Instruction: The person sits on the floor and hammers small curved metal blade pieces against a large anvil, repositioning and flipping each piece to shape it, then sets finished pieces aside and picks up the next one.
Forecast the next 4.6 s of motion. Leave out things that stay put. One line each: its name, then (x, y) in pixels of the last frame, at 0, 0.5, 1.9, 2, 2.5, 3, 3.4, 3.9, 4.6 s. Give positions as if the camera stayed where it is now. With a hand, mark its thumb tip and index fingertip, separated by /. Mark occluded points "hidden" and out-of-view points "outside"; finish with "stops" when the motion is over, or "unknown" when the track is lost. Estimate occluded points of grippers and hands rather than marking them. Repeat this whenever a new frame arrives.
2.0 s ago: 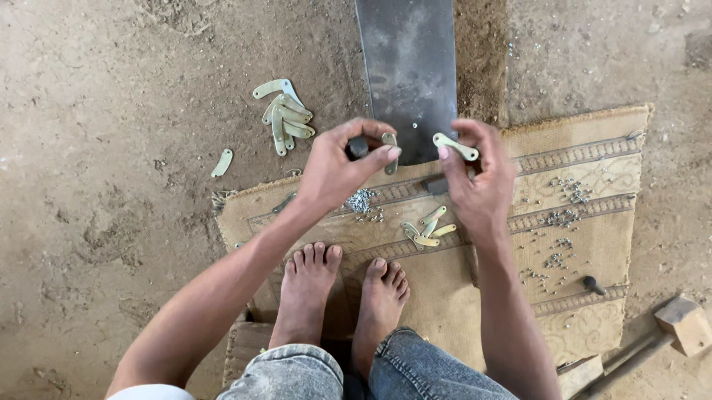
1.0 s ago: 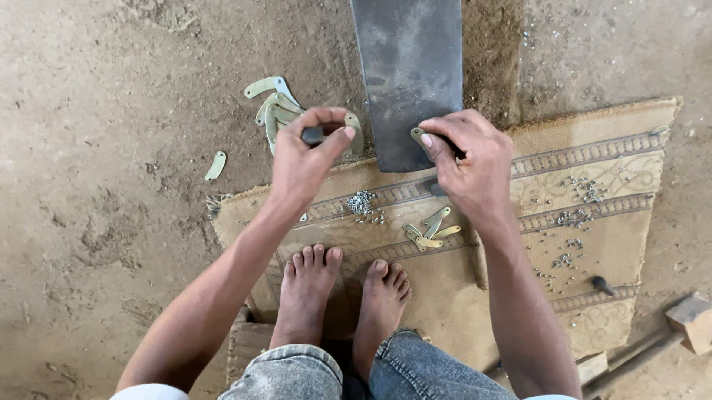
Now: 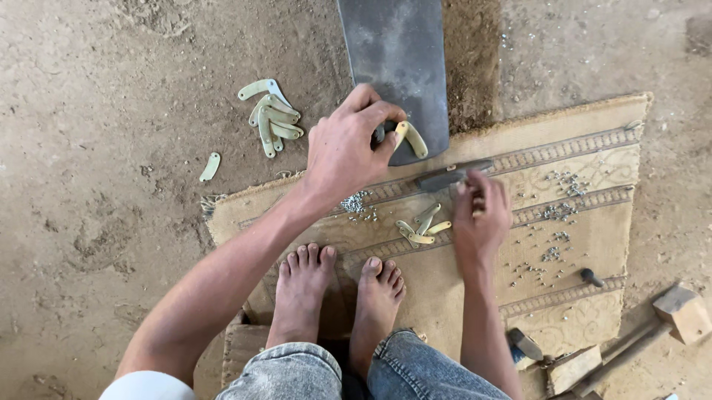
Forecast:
wooden-handled cross-peen hammer: (459, 206) (452, 241) (592, 327) (478, 213) (492, 226) (487, 167) (448, 179) (473, 162) (489, 189)
dark steel punch: (380, 133) (399, 62) (354, 123) (357, 126) stops
left hand: (398, 136)/(400, 120) (400, 58)/(411, 35) (402, 137)/(374, 102) (402, 134)/(383, 104) (399, 147)/(387, 121) (399, 148)/(385, 120) stops
right hand: (465, 189)/(470, 178) (447, 248)/(441, 250) (483, 266)/(488, 257) (462, 233)/(470, 225) (480, 232)/(485, 229) (479, 239)/(485, 238) (460, 228)/(473, 226) (507, 215)/(530, 218) (452, 240)/(463, 233)

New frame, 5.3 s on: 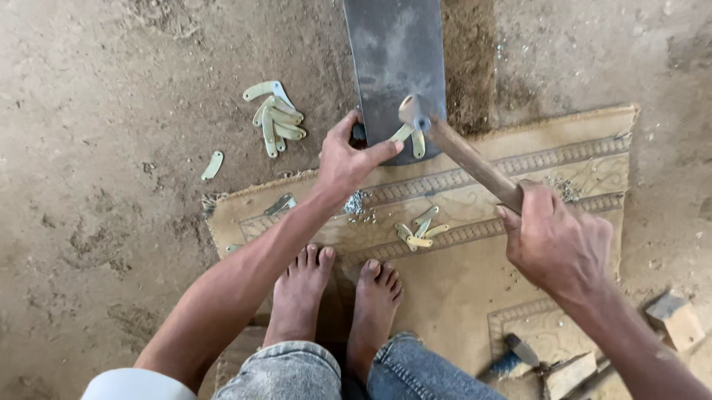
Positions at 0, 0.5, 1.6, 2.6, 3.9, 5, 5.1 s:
wooden-handled cross-peen hammer: (467, 158) (483, 135) (467, 223) stops
dark steel punch: (358, 133) (357, 133) (254, 222) (241, 244) hidden (337, 160) (337, 158)
curved brass blade piece: (402, 134) (402, 131) (279, 203) (273, 209) stops
curved brass blade piece: (418, 142) (417, 138) hidden (285, 215) stops
curved brass blade piece: hidden hidden hidden hidden (460, 248) (408, 138) (408, 137)
left hand: (397, 145)/(381, 120) (398, 144)/(381, 122) (275, 210)/(270, 203) (262, 248)/(256, 237) (416, 213)/(432, 201) (374, 169)/(368, 148) (376, 166)/(371, 146)
right hand: (502, 204)/(523, 191) (509, 205)/(523, 209) (377, 205)/(375, 198) (417, 142)/(409, 142) (468, 247)/(473, 235) (408, 127)/(407, 114) (408, 127)/(406, 114)

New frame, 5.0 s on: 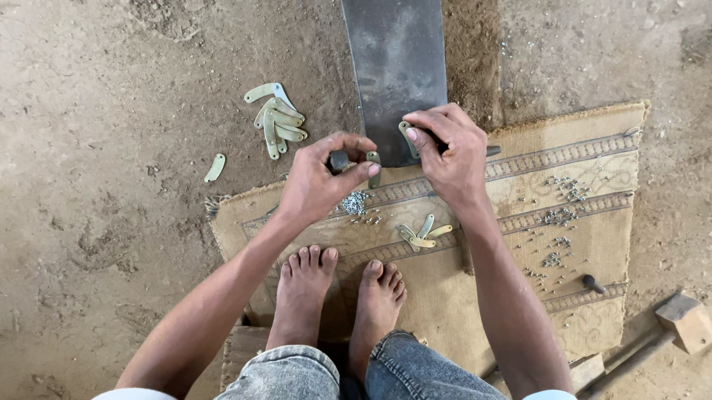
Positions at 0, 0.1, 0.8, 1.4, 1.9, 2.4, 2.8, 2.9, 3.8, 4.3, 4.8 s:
wooden-handled cross-peen hammer: (465, 228) (465, 228) (465, 228) (461, 199) (462, 197) (461, 198) (462, 198) (462, 197) (477, 221) (489, 238) (551, 246)
dark steel punch: (339, 161) (339, 159) (358, 201) (375, 203) (387, 205) (343, 135) (354, 125) (358, 125) (418, 109) (394, 80) (360, 126)
curved brass blade piece: (374, 169) (376, 167) (384, 214) (415, 184) stops
curved brass blade piece: hidden hidden hidden (421, 229) (407, 186) (390, 135) (390, 134) (390, 135) (391, 132) (392, 130) (399, 126)
left hand: (376, 170)/(370, 149) (378, 167)/(373, 146) (386, 213)/(384, 196) (412, 234)/(420, 229) (404, 214)/(403, 204) (383, 146)/(373, 137) (388, 140)/(376, 133) (389, 136)/(374, 131) (415, 122)/(426, 93) (398, 95)/(405, 66) (398, 141)/(387, 112)
right hand: (411, 128)/(409, 114) (410, 128)/(409, 114) (405, 126)/(407, 111) (463, 240)/(463, 232) (484, 235)/(483, 225) (471, 238)/(475, 230) (470, 237)/(475, 231) (467, 237)/(474, 232) (708, 344)/(705, 320) (457, 278)/(462, 273) (490, 243)/(486, 250)

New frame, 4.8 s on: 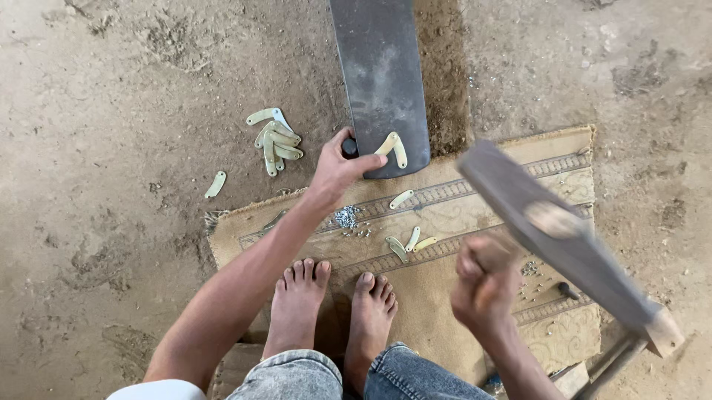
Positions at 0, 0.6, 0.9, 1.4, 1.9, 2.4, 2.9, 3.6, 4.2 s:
wooden-handled cross-peen hammer: (523, 236) (473, 238) (452, 203) (469, 232) (453, 187) (463, 171) (444, 194) (450, 153) (451, 234)
dark steel punch: (349, 148) (348, 155) (350, 154) (349, 155) (350, 153) (350, 153) (349, 152) (350, 150) (239, 243)
curved brass blade piece: (399, 151) (400, 155) (401, 155) (401, 155) (404, 160) (403, 153) (402, 152) (402, 150) (290, 232)
curved brass blade piece: (385, 147) (385, 152) (382, 162) (386, 152) (386, 151) (388, 149) (387, 149) (387, 147) (274, 229)
left hand: (385, 160)/(373, 136) (380, 167)/(374, 139) (382, 168)/(373, 140) (383, 168)/(376, 141) (384, 167)/(376, 137) (385, 167)/(376, 137) (383, 164)/(376, 139) (383, 161)/(374, 134) (270, 237)/(264, 238)
right hand: (472, 245)/(469, 254) (452, 242)/(458, 233) (478, 235)/(491, 227) (438, 248)/(451, 242) (482, 222)/(502, 214) (466, 225)/(475, 225) (437, 238)/(447, 231) (480, 203)/(499, 205) (447, 266)/(451, 270)

